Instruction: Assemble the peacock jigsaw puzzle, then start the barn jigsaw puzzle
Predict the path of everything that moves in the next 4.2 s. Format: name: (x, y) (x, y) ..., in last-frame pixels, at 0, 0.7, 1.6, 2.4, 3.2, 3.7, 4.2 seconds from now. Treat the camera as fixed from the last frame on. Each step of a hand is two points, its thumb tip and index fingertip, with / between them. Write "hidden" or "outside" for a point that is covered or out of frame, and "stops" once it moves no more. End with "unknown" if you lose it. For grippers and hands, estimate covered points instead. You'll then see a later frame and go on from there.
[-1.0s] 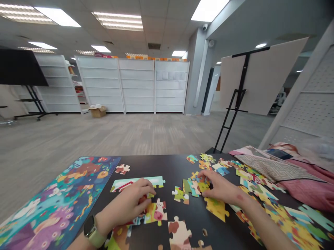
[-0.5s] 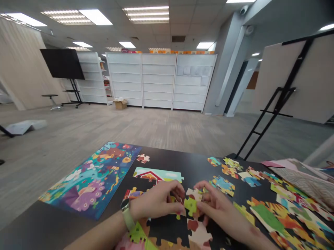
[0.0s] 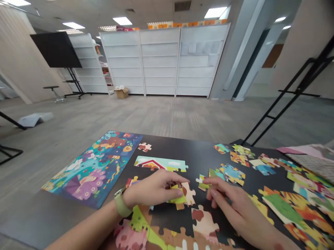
lime green grass puzzle piece: (178, 197) (179, 214) stops
left hand: (186, 195)/(191, 187) (186, 220)/(191, 208) (182, 224)/(187, 214) (182, 227)/(188, 197) (159, 148)/(161, 151) (148, 146)/(146, 142) (154, 148)/(154, 141)
right hand: (212, 189)/(202, 185) (208, 194)/(198, 193) (207, 197)/(198, 196) (204, 237)/(189, 223) (215, 183)/(207, 176) (216, 181)/(213, 176) (216, 181)/(213, 177)

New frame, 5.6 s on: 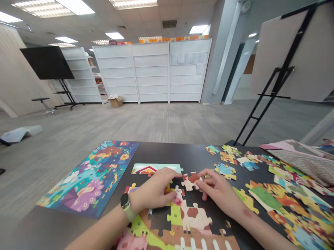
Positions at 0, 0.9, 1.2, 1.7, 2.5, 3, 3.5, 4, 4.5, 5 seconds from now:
white and brown cow puzzle piece: (190, 181) (192, 189) (191, 189) (191, 196) (189, 198) (192, 198) stops
cow rump puzzle piece with yellow edge: hidden hidden hidden hidden hidden hidden hidden hidden (243, 155) (211, 189)
left hand: (175, 194)/(185, 179) (172, 190)/(183, 184) (172, 190)/(183, 185) (174, 191)/(184, 185) (176, 197)/(187, 203) (159, 162)/(164, 153) (168, 177)/(172, 169) (166, 170)/(171, 169) (163, 173)/(172, 174) (173, 216)/(180, 200)
right hand: (195, 179)/(198, 181) (195, 183)/(191, 175) (195, 183)/(193, 179) (196, 193)/(197, 190) (198, 194)/(197, 195) (209, 185)/(202, 186) (209, 192)/(200, 190) (243, 153)/(241, 152) (244, 158)/(240, 154) (204, 190)/(200, 181)

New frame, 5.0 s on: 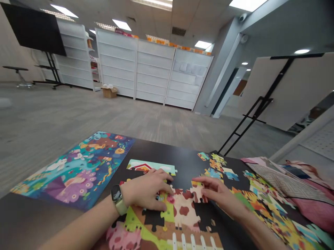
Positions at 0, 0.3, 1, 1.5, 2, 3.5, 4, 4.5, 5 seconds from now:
cow rump puzzle piece with yellow edge: (198, 192) (209, 212) (208, 215) (205, 221) (205, 221) (202, 219) stops
brown-spotted puzzle piece with yellow stripe: hidden hidden hidden hidden hidden hidden (277, 193) (277, 192) (195, 181)
left hand: (167, 213)/(174, 198) (166, 208)/(175, 200) (164, 204)/(176, 199) stops
right hand: (199, 191)/(195, 183) (206, 205)/(201, 200) (209, 208)/(201, 206) (210, 217)/(213, 215) (209, 226)/(211, 215) (283, 198)/(287, 199) (275, 195)/(271, 193) (271, 185)/(283, 191) (190, 174)/(190, 174)

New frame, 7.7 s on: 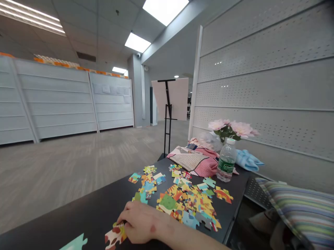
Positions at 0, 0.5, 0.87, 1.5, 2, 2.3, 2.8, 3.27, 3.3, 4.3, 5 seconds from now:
red barn window puzzle piece: (187, 176) (161, 193) (132, 211) outside outside outside outside outside outside outside outside

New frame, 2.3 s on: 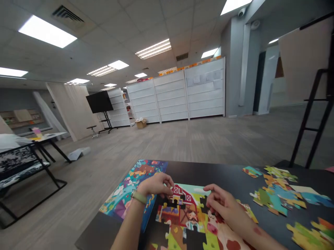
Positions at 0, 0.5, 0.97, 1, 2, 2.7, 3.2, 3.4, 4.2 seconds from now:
red barn window puzzle piece: (175, 191) (164, 193) (165, 194) (165, 194) (166, 196) stops
left hand: (176, 196)/(175, 189) (164, 190)/(162, 191) unknown
right hand: (205, 198)/(204, 193) (205, 200)/(203, 197) (205, 201)/(203, 198) (205, 201)/(203, 198) (205, 203)/(204, 202) (205, 203)/(204, 203) (205, 205)/(205, 205) stops

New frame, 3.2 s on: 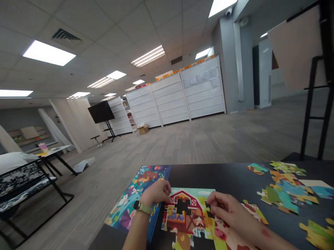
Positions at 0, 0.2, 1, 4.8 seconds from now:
green and teal puzzle piece: (281, 199) (281, 199) (281, 199) (330, 202)
left hand: (172, 197)/(170, 194) (174, 203)/(171, 193) (176, 206)/(174, 195) unknown
right hand: (210, 209)/(211, 209) (211, 209)/(211, 209) (210, 209)/(211, 211) (332, 202)/(318, 192)

